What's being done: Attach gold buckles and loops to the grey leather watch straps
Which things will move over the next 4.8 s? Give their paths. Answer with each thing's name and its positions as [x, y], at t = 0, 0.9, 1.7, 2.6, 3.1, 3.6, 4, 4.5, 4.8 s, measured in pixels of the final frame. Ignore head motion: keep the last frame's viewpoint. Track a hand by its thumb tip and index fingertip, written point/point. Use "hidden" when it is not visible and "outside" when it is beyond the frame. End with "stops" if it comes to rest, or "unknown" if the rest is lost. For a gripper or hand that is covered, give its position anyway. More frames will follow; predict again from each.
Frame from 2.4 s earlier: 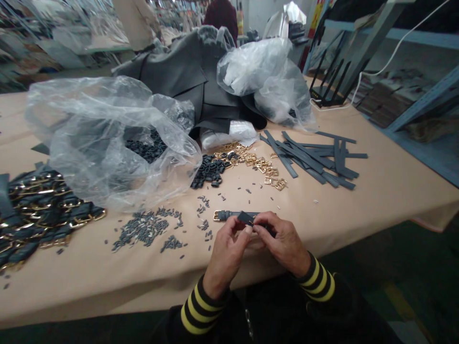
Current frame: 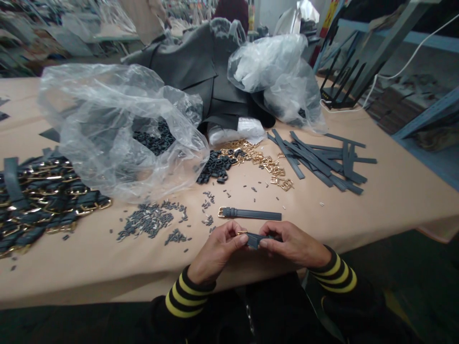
grey leather watch strap: [263, 240] [241, 213] [240, 213] [248, 210] [253, 212] [264, 226] [265, 240] [267, 236] [267, 214]
gold buckle: [244, 235] [218, 218] [218, 216] hidden hidden hidden hidden hidden [235, 213]
small grey leather loop: hidden hidden [245, 202] [245, 224] [242, 232] [258, 228] [257, 239] [258, 235] [254, 228]
left hand: [249, 237]/[242, 239] [229, 213]/[229, 222] [228, 214]/[228, 222] [241, 224]/[250, 228] [250, 235]/[251, 226] [247, 234]/[247, 244] [253, 238]/[252, 247] [255, 238]/[261, 238] [253, 218]/[255, 216]
right hand: [261, 245]/[261, 245] [226, 176]/[222, 178] [243, 202]/[235, 198] [244, 230]/[245, 226] [247, 234]/[241, 232] [267, 231]/[265, 225] [265, 245]/[268, 255] [259, 245]/[263, 247] [277, 185]/[280, 188]

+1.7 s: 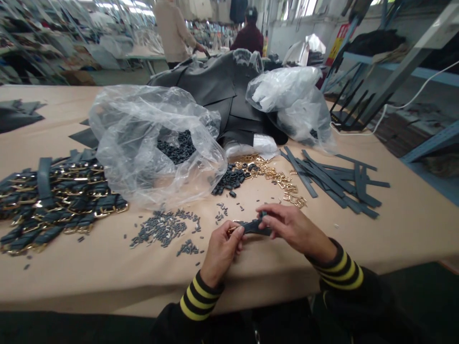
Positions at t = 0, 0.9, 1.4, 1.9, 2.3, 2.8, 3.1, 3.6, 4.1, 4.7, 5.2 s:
grey leather watch strap: [257, 228] [266, 226] [271, 228] [282, 244] [282, 259] [285, 255] [283, 231] [274, 224] stops
gold buckle: [233, 229] hidden hidden hidden hidden hidden [253, 226] [249, 225] [246, 223] stops
small grey leather loop: [261, 217] [261, 241] [257, 249] [274, 245] [273, 258] [274, 254] [270, 246] [263, 234] [258, 223] stops
grey leather watch strap: hidden hidden hidden hidden hidden hidden hidden [278, 205] [273, 262] [286, 284] [286, 276]
left hand: [245, 228]/[244, 236] [259, 240]/[266, 245] [268, 253]/[268, 243] [265, 251]/[264, 262] [270, 256]/[268, 266] [274, 257]/[278, 257] [269, 234]/[271, 232] [268, 221]/[266, 214] [233, 223]/[236, 226] [254, 236]/[254, 241] [262, 257]/[265, 252]
right hand: [262, 218]/[253, 213] [263, 247]/[262, 242] [265, 252]/[258, 249] [286, 250]/[283, 243] [283, 264]/[286, 276] [277, 265]/[281, 267] [293, 202]/[295, 206] [293, 223]/[295, 226] [297, 279]/[301, 283] [265, 260]/[261, 264] [264, 259]/[261, 259]

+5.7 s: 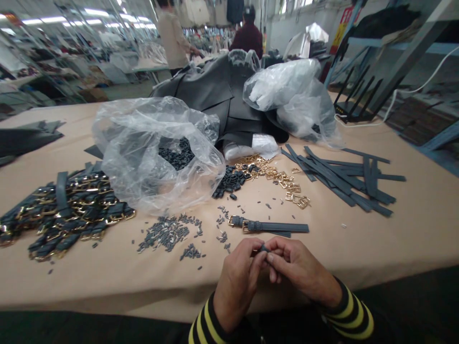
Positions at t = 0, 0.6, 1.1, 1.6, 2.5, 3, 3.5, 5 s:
grey leather watch strap: [276, 260] [292, 246] [282, 240] [277, 245] [275, 251] [279, 249] [328, 219] [291, 244]
small grey leather loop: hidden hidden [245, 205] [256, 233] [268, 244] [280, 250] hidden hidden
left hand: [261, 253]/[266, 249] [228, 200]/[236, 191] [246, 202]/[242, 207] [258, 232]/[254, 236] [271, 245]/[270, 245] [260, 228]/[259, 231] [293, 195]/[294, 197] [271, 240]/[271, 241]
right hand: [264, 255]/[261, 258] [274, 224]/[275, 229] [268, 229]/[267, 238] [270, 242]/[269, 248] [272, 239]/[268, 240] [276, 247]/[280, 253] [324, 204]/[322, 209] [275, 244]/[277, 242]

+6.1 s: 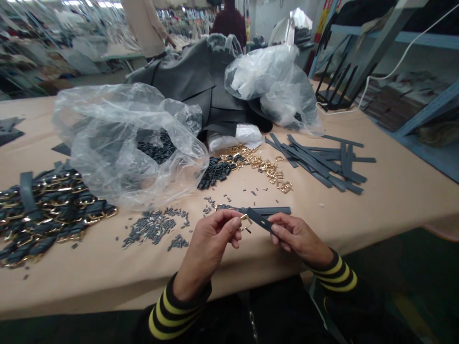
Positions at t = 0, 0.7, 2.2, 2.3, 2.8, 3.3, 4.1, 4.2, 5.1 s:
grey leather watch strap: [271, 227] [270, 244] [263, 232] [263, 232] [263, 234] [267, 247] [252, 242] [249, 238] [235, 215]
small grey leather loop: hidden [262, 238] hidden hidden hidden hidden [247, 243] [245, 238] [230, 219]
gold buckle: [245, 223] [251, 230] [255, 232] [255, 232] [259, 230] [252, 245] [237, 239] [234, 236] [222, 224]
left hand: [244, 220]/[245, 219] [252, 225]/[250, 225] [256, 229]/[252, 230] [254, 227]/[253, 231] [244, 237]/[253, 239] [251, 251]/[250, 254] [248, 242]/[245, 245] [244, 238]/[242, 242] [228, 219]/[228, 223]
right hand: [270, 228]/[266, 225] [265, 238]/[258, 239] [257, 231]/[259, 241] [255, 233]/[257, 241] [254, 236]/[265, 241] [251, 257]/[267, 259] [253, 244]/[261, 252] [250, 239]/[256, 244] [243, 199]/[238, 200]

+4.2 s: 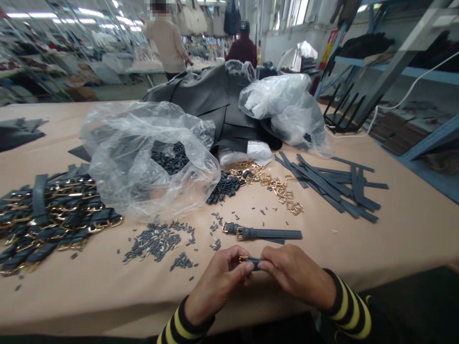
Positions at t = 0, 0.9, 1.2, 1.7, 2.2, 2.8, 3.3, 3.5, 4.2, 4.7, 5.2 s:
grey leather watch strap: [261, 264] [246, 237] [260, 234] [268, 247] [267, 244] [275, 246] [276, 267] [279, 271] [276, 271] [279, 259] [276, 237]
small grey leather loop: [256, 264] [241, 240] [252, 248] [256, 253] hidden hidden [263, 264] [265, 268] hidden hidden hidden
gold buckle: [245, 260] [232, 245] [240, 251] [243, 255] [247, 257] [243, 258] [248, 263] hidden hidden hidden hidden
small grey leather loop: hidden [255, 222] [261, 243] [263, 252] [259, 256] [262, 257] [281, 266] [275, 270] [273, 270] hidden hidden
left hand: [257, 265]/[253, 268] [238, 240]/[238, 244] [252, 250]/[250, 250] [255, 257]/[255, 259] [256, 258]/[259, 261] [259, 259]/[258, 260] [262, 266]/[260, 270] [267, 271]/[267, 274] [271, 268]/[274, 276] [273, 256]/[273, 261] [259, 238]/[260, 236]
right hand: [261, 265]/[267, 272] [255, 220]/[250, 220] [264, 243]/[257, 243] [265, 252]/[260, 250] [264, 261]/[262, 259] [273, 256]/[261, 253] [286, 272]/[294, 280] [287, 277]/[290, 288] [278, 276]/[288, 293] [278, 265]/[281, 275] [323, 187]/[323, 185]

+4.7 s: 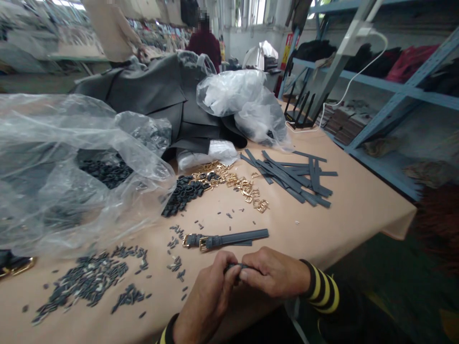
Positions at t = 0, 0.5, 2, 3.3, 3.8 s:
grey leather watch strap: [242, 269] [241, 244] [238, 252] stops
grey leather watch strap: hidden [290, 179] [256, 270] [241, 273] [257, 275]
left hand: [236, 267]/[236, 272] [223, 248]/[225, 245] [214, 268]/[221, 276] [200, 254]/[210, 248] [188, 205]/[189, 207]
right hand: [241, 276]/[245, 285] [285, 183]/[285, 181] [240, 272]/[232, 273] [228, 273]/[229, 274] [233, 249]/[235, 262]

